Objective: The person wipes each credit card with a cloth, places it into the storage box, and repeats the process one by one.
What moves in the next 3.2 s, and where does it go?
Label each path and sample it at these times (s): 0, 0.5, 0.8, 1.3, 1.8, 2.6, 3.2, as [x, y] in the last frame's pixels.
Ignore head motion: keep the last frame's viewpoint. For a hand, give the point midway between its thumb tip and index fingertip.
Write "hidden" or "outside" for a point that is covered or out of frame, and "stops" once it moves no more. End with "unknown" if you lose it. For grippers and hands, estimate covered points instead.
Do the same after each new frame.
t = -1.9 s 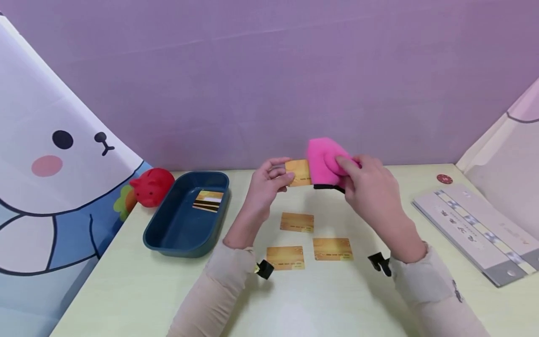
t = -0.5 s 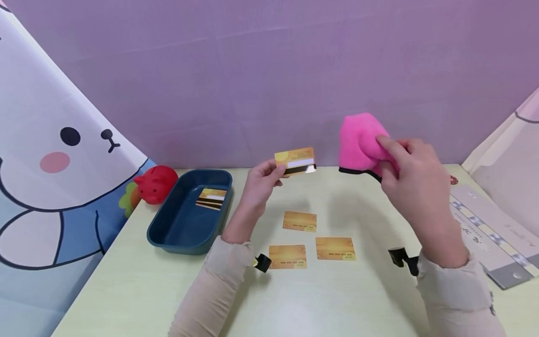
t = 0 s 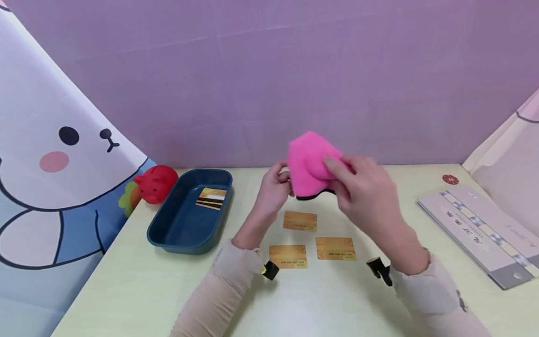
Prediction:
pink cleaning cloth: [312, 165] [312, 170] [333, 161] [339, 152] [301, 172] [329, 164] hidden
gold credit card: [300, 165] [304, 168] [306, 171] [306, 170] [306, 172] [306, 174] hidden
right hand: [327, 170] [322, 178] [349, 165] [356, 157] [310, 183] [345, 168] unknown

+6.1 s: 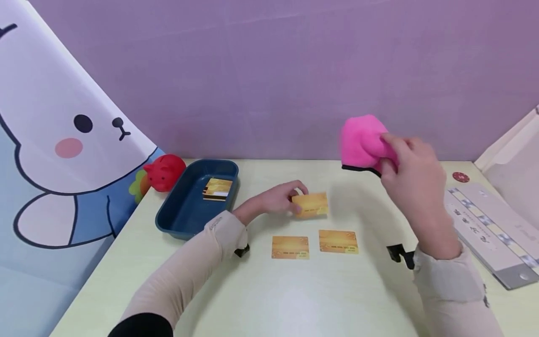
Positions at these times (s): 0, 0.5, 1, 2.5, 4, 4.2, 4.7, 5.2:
pink cleaning cloth: [363, 144] [376, 137] [339, 150] [336, 154] [311, 162] [313, 164] [326, 160] [353, 149]
gold credit card: [310, 205] [317, 158] [313, 165] [312, 164] hidden hidden [303, 163] [310, 157]
left hand: [304, 202] [304, 155] [303, 159] [300, 155] [300, 158] [301, 160] [302, 156] [292, 150]
right hand: [387, 145] [399, 140] [356, 155] [352, 160] [318, 176] [319, 177] [337, 169] [365, 156]

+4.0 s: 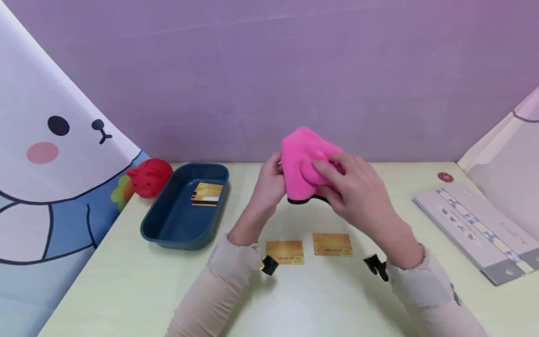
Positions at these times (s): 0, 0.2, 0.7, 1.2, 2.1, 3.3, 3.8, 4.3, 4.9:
pink cleaning cloth: [307, 164] [308, 166] [321, 162] [347, 151] [356, 138] [313, 162] [352, 145] [331, 150] [306, 167]
gold credit card: hidden hidden [297, 166] [304, 160] [299, 156] hidden [308, 158] [301, 161] [296, 162]
left hand: [294, 160] [295, 162] [296, 159] [287, 152] [285, 162] [297, 164] [290, 153] [291, 155] [291, 160]
right hand: [314, 178] [314, 180] [332, 171] [359, 157] [375, 144] [326, 169] [367, 149] [346, 155] [319, 173]

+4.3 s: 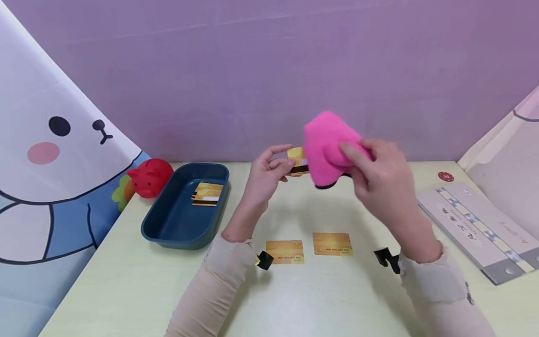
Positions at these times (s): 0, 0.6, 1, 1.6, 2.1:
pink cleaning cloth: [330, 149] [306, 165] [319, 159] [346, 148] [349, 145]
left hand: [291, 154] [290, 159] [292, 157] [283, 152] [278, 148]
right hand: [345, 154] [319, 172] [331, 167] [359, 154] [365, 150]

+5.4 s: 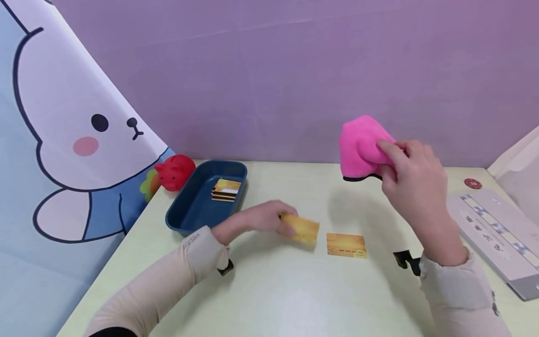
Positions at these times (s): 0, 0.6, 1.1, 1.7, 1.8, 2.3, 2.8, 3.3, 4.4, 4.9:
pink cleaning cloth: [364, 149] [373, 142] [370, 142] [322, 167] [321, 166] [341, 158] [370, 147] [329, 161] [370, 152] [371, 149]
gold credit card: [300, 229] [316, 169] [322, 163] [320, 165] [319, 165] [317, 166] [322, 159] hidden [319, 158] [321, 160]
left hand: [295, 231] [306, 159] [308, 159] [310, 164] [309, 163] [310, 159] [304, 153] [311, 164] [302, 154] [311, 161]
right hand: [385, 151] [395, 146] [390, 146] [333, 174] [332, 176] [355, 164] [389, 151] [347, 166] [389, 155] [392, 154]

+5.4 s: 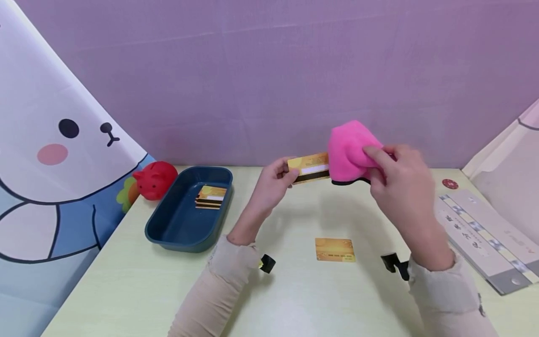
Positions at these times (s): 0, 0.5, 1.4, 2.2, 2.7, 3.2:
pink cleaning cloth: [352, 153] [317, 170] [354, 154] [315, 169] [325, 166] [354, 157]
left hand: [298, 166] [302, 172] [290, 154] [306, 173] [304, 167] [292, 158]
right hand: [369, 157] [330, 178] [372, 158] [327, 177] [339, 172] [371, 160]

